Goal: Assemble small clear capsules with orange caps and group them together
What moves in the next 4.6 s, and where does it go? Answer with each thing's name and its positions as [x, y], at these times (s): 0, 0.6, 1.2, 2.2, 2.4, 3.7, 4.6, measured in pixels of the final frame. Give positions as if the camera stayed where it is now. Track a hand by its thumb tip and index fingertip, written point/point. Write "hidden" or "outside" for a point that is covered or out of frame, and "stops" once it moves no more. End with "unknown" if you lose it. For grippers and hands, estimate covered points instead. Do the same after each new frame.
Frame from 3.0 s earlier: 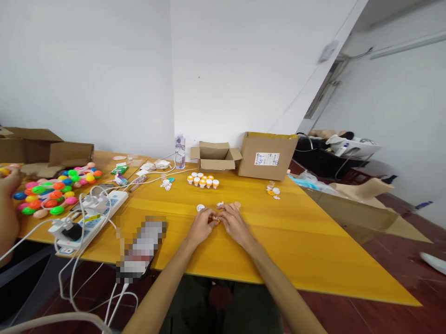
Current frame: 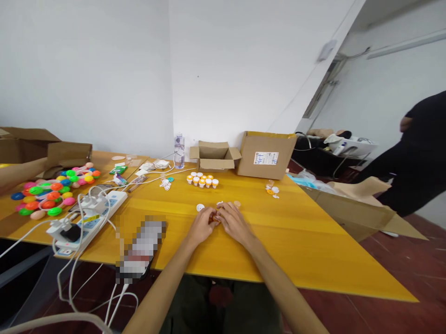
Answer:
right hand: [218, 215]/[214, 218] [218, 215]/[215, 218] [220, 217]/[216, 220] [221, 215]/[217, 218] [224, 213]/[219, 216] [227, 214]/[221, 218] [220, 219]/[216, 223]

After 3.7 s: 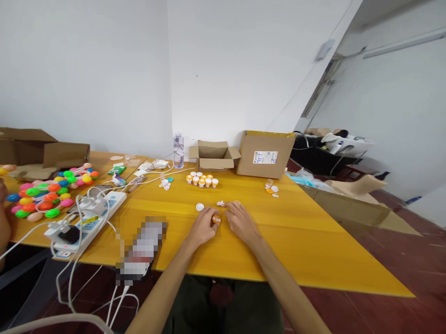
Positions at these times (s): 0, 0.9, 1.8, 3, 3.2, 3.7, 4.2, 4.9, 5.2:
right hand: [227, 214]/[221, 218] [220, 219]/[217, 223] stops

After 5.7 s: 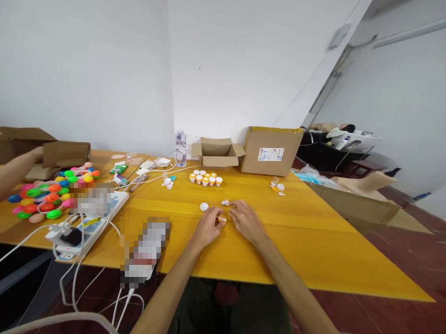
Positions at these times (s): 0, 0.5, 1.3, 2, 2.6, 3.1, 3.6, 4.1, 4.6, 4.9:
right hand: [231, 213]/[224, 215] [229, 214]/[221, 216] [226, 218]/[217, 220] [229, 222]/[218, 221] [230, 220]/[217, 220] [225, 216]/[219, 219] [224, 217]/[219, 220] [232, 209]/[226, 211] [238, 209]/[235, 211] [240, 206]/[236, 205]

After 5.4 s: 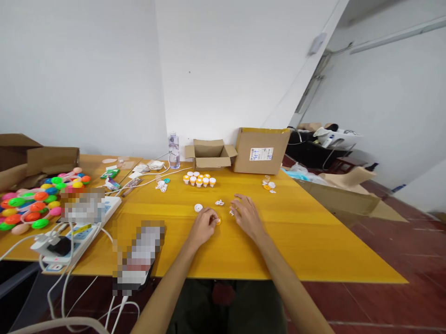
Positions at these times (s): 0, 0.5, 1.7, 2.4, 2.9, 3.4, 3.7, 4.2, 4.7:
round white plastic lid: [198, 208] [198, 208] [198, 208] [200, 209] [211, 209] [217, 211] [219, 211] [217, 216] [217, 217]
left hand: [214, 220]/[218, 222] [214, 220]/[217, 221] [215, 223]/[219, 216] [200, 212]/[204, 210] [209, 206]/[212, 210] [216, 209]/[217, 209] [215, 217]/[216, 209] [215, 223]/[218, 209] [217, 222]/[218, 209]
right hand: [233, 206]/[227, 205] [230, 207]/[224, 203] [230, 206]/[225, 205] [224, 214]/[216, 211] [215, 221]/[213, 210] [217, 210]/[215, 212] [219, 212]/[219, 216] [216, 218]/[217, 223] [215, 220]/[216, 222]

